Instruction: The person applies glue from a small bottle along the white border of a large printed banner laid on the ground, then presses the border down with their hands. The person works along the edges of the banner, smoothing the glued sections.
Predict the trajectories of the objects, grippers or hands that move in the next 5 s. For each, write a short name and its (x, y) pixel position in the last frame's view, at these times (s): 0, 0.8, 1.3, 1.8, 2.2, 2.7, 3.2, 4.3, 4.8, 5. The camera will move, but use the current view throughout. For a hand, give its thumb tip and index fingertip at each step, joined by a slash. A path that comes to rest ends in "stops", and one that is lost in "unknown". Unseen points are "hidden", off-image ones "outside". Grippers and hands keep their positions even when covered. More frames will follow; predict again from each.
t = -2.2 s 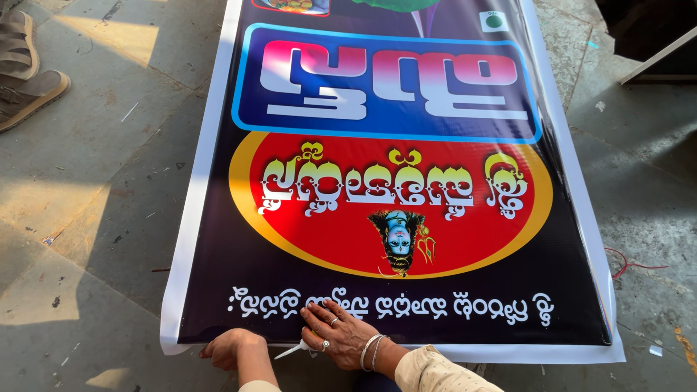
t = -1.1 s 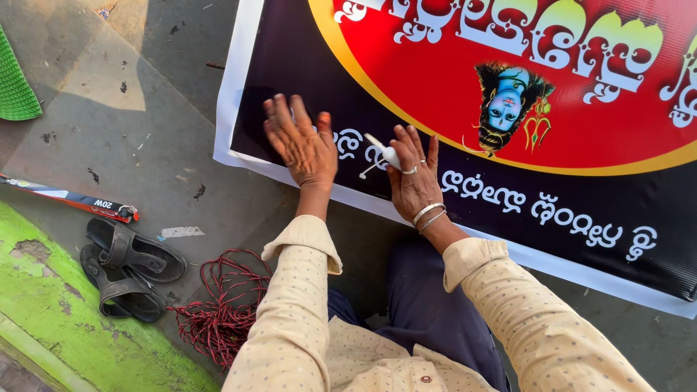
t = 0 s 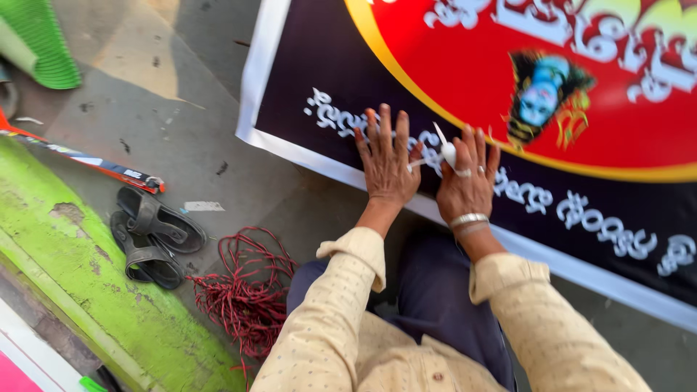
small white glue bottle: (449, 152) (451, 182) (450, 194) (430, 206) (410, 190) outside outside outside outside outside
left hand: (417, 142)/(400, 112) (283, 111)/(256, 89) (286, 117)/(263, 97) (277, 126)/(251, 100) (272, 130)/(242, 109) outside outside outside outside outside
right hand: (446, 162)/(456, 140) (450, 189)/(460, 165) (451, 202)/(458, 176) (437, 215)/(443, 188) (414, 205)/(425, 178) outside outside outside outside outside

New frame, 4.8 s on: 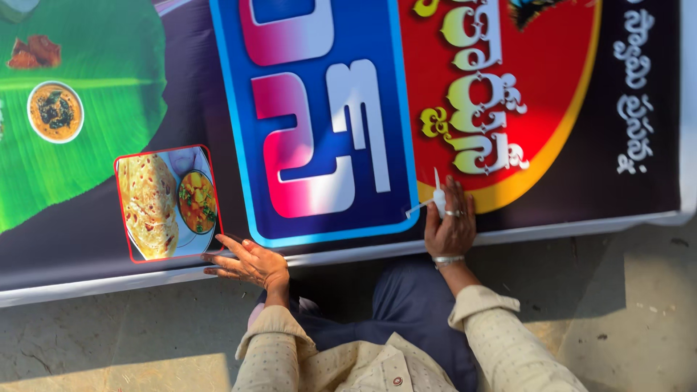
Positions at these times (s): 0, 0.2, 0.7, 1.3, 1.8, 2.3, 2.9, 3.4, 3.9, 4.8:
small white glue bottle: (439, 199) (437, 198) (467, 273) (426, 264) (388, 247) (441, 241) (567, 239) (648, 236) (674, 244) (496, 321)
large printed banner: (327, 125) (327, 125) (329, 137) (299, 138) (305, 141) (324, 143) (327, 137) (331, 139) (333, 148) (339, 153)
left hand: (245, 240)/(216, 233) (253, 227)/(215, 228) (311, 257)/(312, 241) (320, 221)/(313, 235) (320, 216)/(317, 230) (316, 218)/(314, 225) (304, 220)/(300, 226) (300, 222)/(295, 228) (357, 256)/(326, 242) (387, 249)/(374, 241)
right hand: (433, 204)/(445, 185) (433, 198)/(445, 180) (459, 276)/(464, 261) (420, 269)/(425, 254) (380, 251)/(386, 239) (431, 243)/(439, 234) (553, 235)/(565, 228) (632, 233)/(648, 225) (658, 237)/(674, 239) (451, 253)/(459, 226)

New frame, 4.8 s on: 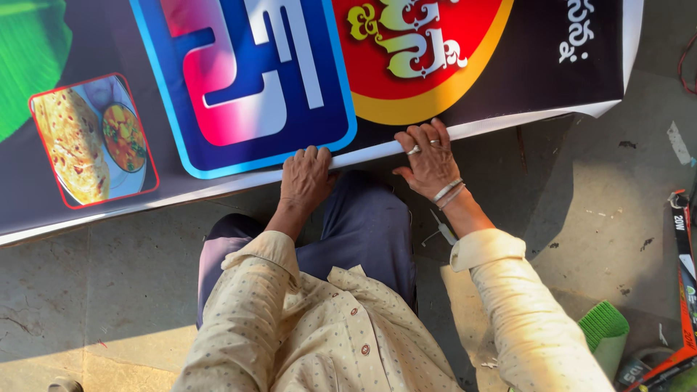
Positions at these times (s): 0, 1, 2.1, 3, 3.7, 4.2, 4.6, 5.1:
large printed banner: (283, 82) (298, 93) (299, 84) (305, 81) (297, 70) (302, 70) (296, 73) (290, 56)
left hand: (336, 172)/(322, 165) (338, 178)/(337, 176) (339, 177)/(371, 162) (335, 179)/(366, 167) stops
right hand: (400, 169)/(402, 137) (409, 155)/(411, 163) (372, 124)/(381, 110) (495, 88)/(542, 89) (552, 80)/(601, 98) (520, 68)/(579, 58) (507, 71)/(569, 54) (511, 67)/(564, 52)

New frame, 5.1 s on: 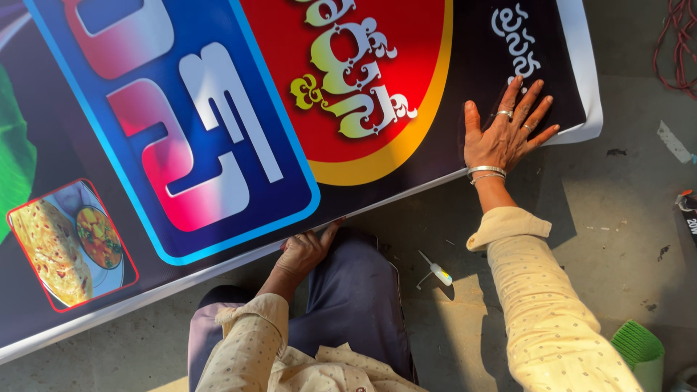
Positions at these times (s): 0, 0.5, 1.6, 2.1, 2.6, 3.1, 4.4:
large printed banner: (251, 125) (158, 74) (107, 100) (130, 84) (140, 106) (128, 115) (245, 147)
left hand: (312, 232)/(340, 215) (315, 223)/(339, 203) (325, 218)/(347, 196) (324, 215)/(352, 196) (335, 215)/(353, 195) (335, 215)/(354, 191) (340, 242)/(326, 198)
right hand: (467, 102)/(519, 77) (467, 92)/(517, 64) (447, 97)/(479, 47) (405, 123)/(426, 70) (301, 171)/(311, 120) (296, 183)/(292, 136) (307, 173)/(325, 130)

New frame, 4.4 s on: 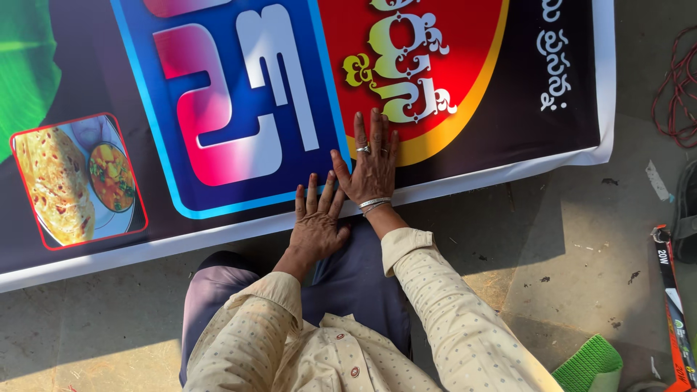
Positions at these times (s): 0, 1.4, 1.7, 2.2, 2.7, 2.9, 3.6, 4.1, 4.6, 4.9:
small white glue bottle: hidden (440, 260) (427, 214) (269, 167) (294, 182) (301, 189) (281, 191) (280, 166) (256, 264) (204, 265)
large printed banner: (283, 114) (283, 114) (283, 114) (283, 114) (283, 114) (283, 114) (283, 114) (283, 114) (283, 114) (95, 160)
left hand: (348, 226)/(343, 181) (328, 217)/(340, 179) (240, 236)/(232, 199) (55, 232)/(6, 226) (22, 243)/outside (28, 251)/outside (25, 251)/outside (50, 246)/(11, 230) (61, 273)/(57, 256) (55, 252)/(57, 251)
right hand: (334, 151)/(360, 113) (436, 263)/(447, 258) (413, 217)/(427, 208) (266, 175)/(270, 149) (296, 189)/(292, 166) (297, 189)/(302, 170) (276, 192)/(284, 175) (278, 168)/(281, 149) (249, 269)/(252, 254) (199, 274)/(205, 259)

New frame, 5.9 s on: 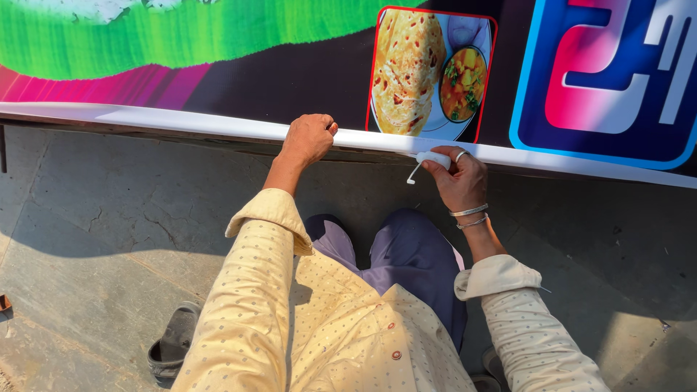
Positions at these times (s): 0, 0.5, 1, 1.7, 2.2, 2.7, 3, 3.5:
small white glue bottle: (433, 160) (569, 185) (627, 216) hidden hidden hidden hidden hidden
large printed banner: (348, 71) (405, 77) (411, 85) (395, 85) (384, 88) (381, 83) (369, 64) (360, 69)
left hand: (335, 122)/(332, 132) (329, 124)/(325, 131) (346, 175)/(320, 149) (341, 154)/(324, 149) (326, 158)/(328, 155) (330, 158)/(329, 166) (330, 158)/(328, 168) (329, 163)/(368, 163)
right hand: (425, 161)/(435, 151) (559, 181)/(573, 177) (621, 212)/(629, 212) (450, 188)/(476, 159) (448, 167)/(447, 159) (442, 182)/(443, 181) (439, 179)/(442, 178) (438, 175)/(439, 177)

